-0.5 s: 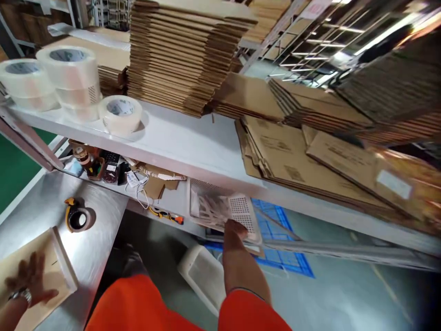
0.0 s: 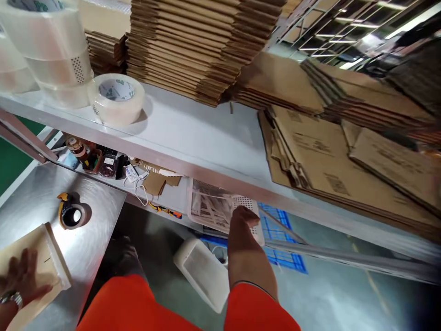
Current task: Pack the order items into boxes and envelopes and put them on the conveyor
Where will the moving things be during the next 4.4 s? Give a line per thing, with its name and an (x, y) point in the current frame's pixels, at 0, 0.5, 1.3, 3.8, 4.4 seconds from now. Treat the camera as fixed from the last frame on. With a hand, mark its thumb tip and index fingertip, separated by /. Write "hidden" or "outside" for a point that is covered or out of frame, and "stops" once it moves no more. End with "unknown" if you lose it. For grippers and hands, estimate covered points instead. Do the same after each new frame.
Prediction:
tan padded envelope: (31, 273) (7, 289) (13, 292) outside outside
white shipping label: outside outside outside (41, 315) (19, 299)
left hand: (51, 285)/(45, 250) (45, 290)/(36, 255) (58, 290)/(52, 257) (59, 322)/(60, 316) (47, 285)/(51, 284)
right hand: (229, 199)/(235, 201) (197, 202)/(201, 192) (51, 258)/(44, 249) (19, 304)/(35, 285) (40, 300)/(52, 286)

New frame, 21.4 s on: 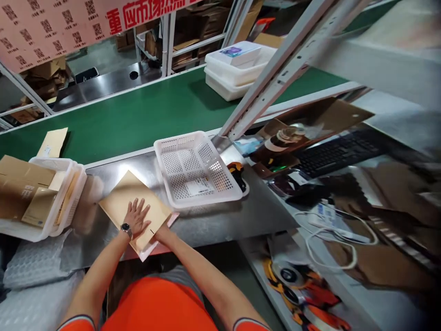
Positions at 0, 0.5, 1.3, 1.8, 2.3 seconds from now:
tan padded envelope: (136, 211) (135, 212) (125, 215) (134, 217) (131, 216)
left hand: (149, 222)/(150, 207) (152, 219)/(154, 206) (146, 217)/(143, 204) (143, 218)/(141, 204) (147, 222)/(145, 208)
right hand: (148, 228)/(144, 219) (178, 216)/(177, 213) unknown

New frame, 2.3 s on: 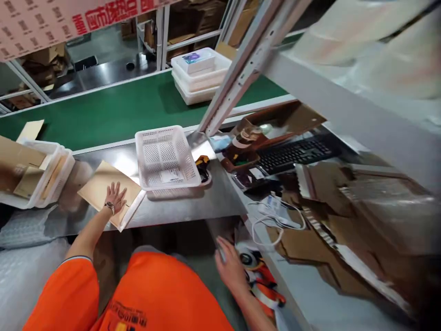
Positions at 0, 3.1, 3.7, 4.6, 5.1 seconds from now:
white shipping label: (171, 176) (151, 191) (126, 180) stops
right hand: (217, 250)/(215, 239) (151, 178)/(155, 176) (136, 189)/(138, 191) stops

